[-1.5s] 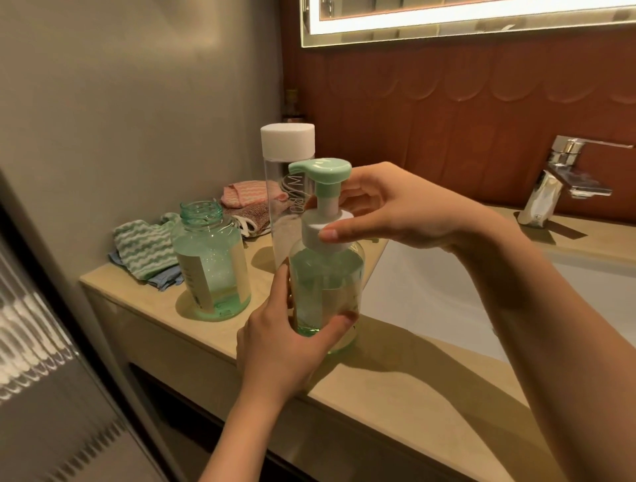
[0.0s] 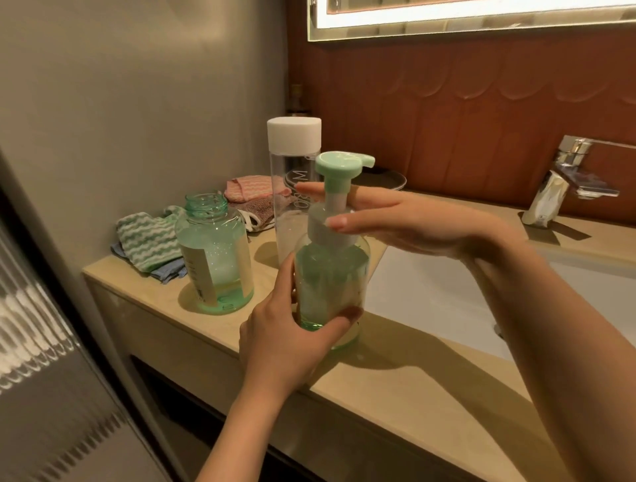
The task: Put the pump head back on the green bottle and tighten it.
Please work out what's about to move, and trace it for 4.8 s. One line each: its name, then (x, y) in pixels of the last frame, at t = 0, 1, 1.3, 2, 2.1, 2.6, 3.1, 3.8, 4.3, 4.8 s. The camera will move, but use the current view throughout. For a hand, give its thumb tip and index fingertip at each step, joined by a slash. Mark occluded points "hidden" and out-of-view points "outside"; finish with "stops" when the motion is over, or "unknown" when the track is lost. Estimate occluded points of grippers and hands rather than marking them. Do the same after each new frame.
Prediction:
left hand: (359, 316)/(308, 252) (358, 313)/(314, 261) (362, 311)/(315, 265) (361, 312)/(310, 252) (362, 312)/(311, 253) (359, 314)/(307, 250) (361, 311)/(306, 249) (358, 309)/(317, 286) (358, 308)/(310, 270) (360, 310)/(308, 249)
right hand: (323, 229)/(295, 188) (329, 231)/(303, 200) (293, 238)/(308, 190) (324, 224)/(307, 208) (306, 223)/(306, 201) (308, 216)/(283, 205) (292, 231)/(303, 183) (328, 223)/(302, 208) (330, 231)/(301, 205) (297, 234)/(306, 205)

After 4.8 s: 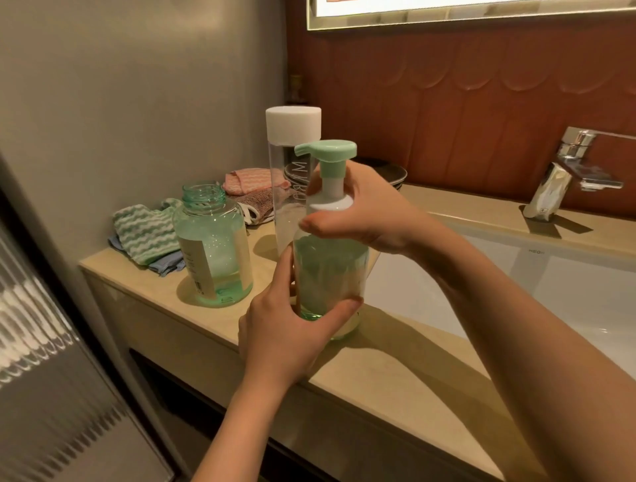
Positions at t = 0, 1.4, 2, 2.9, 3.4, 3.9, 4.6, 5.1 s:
green soap bottle: (331, 276) (329, 276) (328, 275) (328, 275) (328, 276) (327, 277) (316, 276) (274, 258)
green and white pump head: (333, 185) (334, 186) (332, 186) (331, 187) (331, 188) (329, 189) (316, 186) (270, 174)
green soap bottle: (214, 249) (214, 249) (214, 249) (214, 249) (214, 249) (214, 249) (214, 249) (184, 258)
left hand: (360, 302)/(307, 241) (358, 303)/(309, 240) (356, 305)/(308, 267) (357, 307)/(307, 238) (360, 302)/(310, 238) (358, 306)/(306, 237) (259, 253)/(178, 223) (230, 251)/(164, 221)
right hand: (297, 225)/(305, 196) (323, 220)/(297, 200) (321, 211)/(290, 178) (304, 219)/(291, 186) (329, 224)/(325, 196) (319, 222)/(304, 202) (292, 217)/(290, 196) (235, 194)/(254, 185)

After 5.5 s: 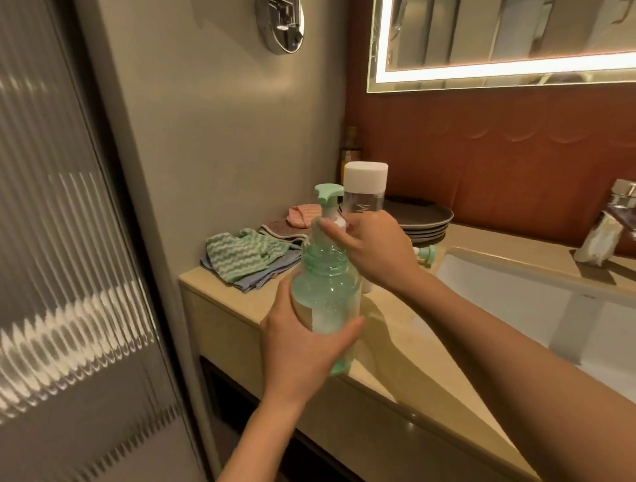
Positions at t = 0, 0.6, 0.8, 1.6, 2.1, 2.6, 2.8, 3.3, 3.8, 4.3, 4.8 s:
green soap bottle: (327, 256) (328, 279) stops
green soap bottle: (326, 303) (393, 296) stops
green and white pump head: (422, 255) (422, 255) (422, 255) (480, 243) (527, 186) (551, 151) (542, 157) (455, 204) (431, 227) stops
left hand: (368, 325)/(315, 271) (437, 319)/(368, 259) (435, 321)/(371, 260) (435, 319)/(366, 263) (431, 317)/(359, 261) (437, 319)/(362, 264) (436, 320)/(364, 265) (440, 317)/(359, 265) (440, 318)/(358, 266) (433, 318)/(366, 268) (436, 317)/(365, 266)
right hand: (317, 215)/(332, 241) (430, 268)/(434, 255) (424, 265)/(438, 233) (490, 240)/(480, 244) (528, 180)/(500, 174) (542, 117)/(517, 106) (517, 114)/(490, 103) (417, 168)/(400, 150) (385, 197)/(377, 161) (395, 238)/(373, 230) (384, 250)/(371, 236)

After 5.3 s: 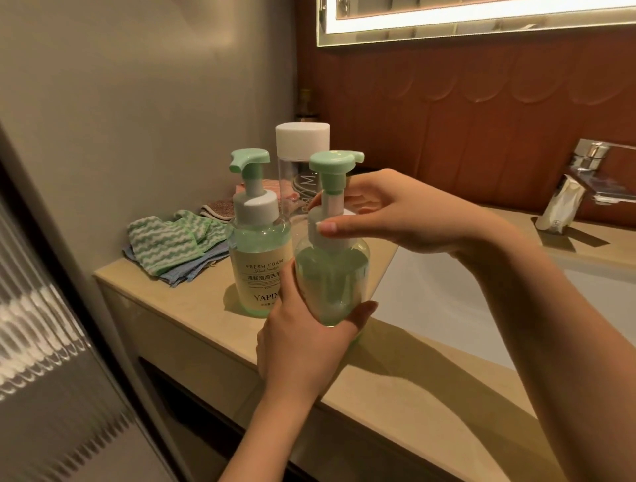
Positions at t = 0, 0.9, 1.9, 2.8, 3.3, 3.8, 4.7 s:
green soap bottle: (333, 280) (334, 281) (333, 280) (333, 281) (332, 281) (332, 281) (315, 270)
green and white pump head: (333, 201) (334, 202) (333, 204) (335, 205) (335, 205) (331, 206) (311, 192)
left hand: (381, 307)/(305, 251) (377, 306)/(303, 250) (377, 306)/(305, 250) (377, 308)/(306, 251) (381, 307)/(305, 248) (374, 305)/(300, 249) (344, 289)/(283, 266)
right hand: (313, 227)/(301, 213) (339, 230)/(307, 209) (343, 242)/(325, 212) (334, 247)/(309, 211) (330, 245)/(303, 210) (324, 236)/(304, 220) (295, 258)/(301, 209)

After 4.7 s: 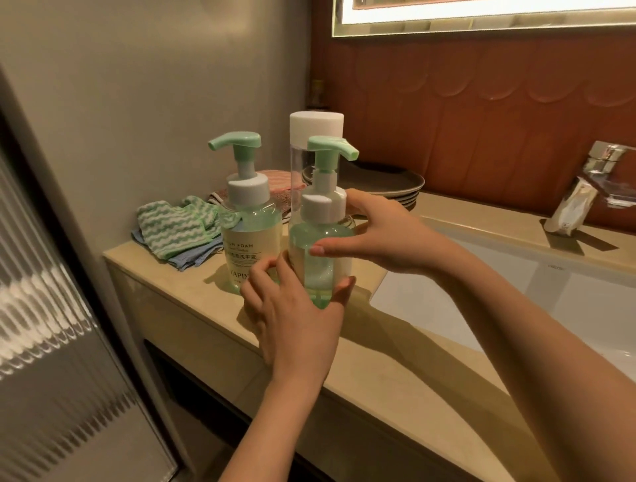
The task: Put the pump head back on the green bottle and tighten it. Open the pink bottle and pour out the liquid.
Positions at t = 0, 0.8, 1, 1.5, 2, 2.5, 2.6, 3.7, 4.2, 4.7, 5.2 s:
left hand: (352, 279)/(291, 255) (336, 273)/(270, 240) (340, 276)/(268, 234) (509, 307)/(469, 233) outside unknown
right hand: (305, 246)/(312, 198) (294, 237)/(322, 196) (296, 244)/(338, 198) (488, 230)/(474, 230) outside unknown

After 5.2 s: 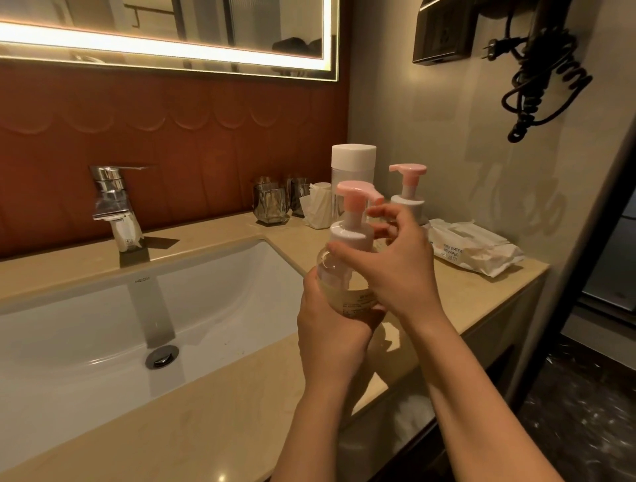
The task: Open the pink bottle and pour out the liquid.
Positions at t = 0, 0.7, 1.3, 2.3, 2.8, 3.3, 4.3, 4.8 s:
pink and white pump head: (353, 218) (353, 217) (355, 216) (417, 135) (521, 168) (559, 296) (456, 256) hidden
left hand: (389, 297)/(336, 256) (395, 298)/(337, 255) (388, 306)/(339, 259) (392, 301)/(333, 258) (391, 303)/(329, 258) (387, 302)/(329, 259) (390, 302)/(330, 257) (382, 300)/(321, 254)
right hand: (326, 242)/(364, 202) (331, 243)/(342, 212) (326, 242)/(345, 219) (366, 152)/(452, 88) (473, 159)/(569, 145) (523, 271)/(604, 274) (434, 257)/(458, 248) (424, 228)/(442, 207)

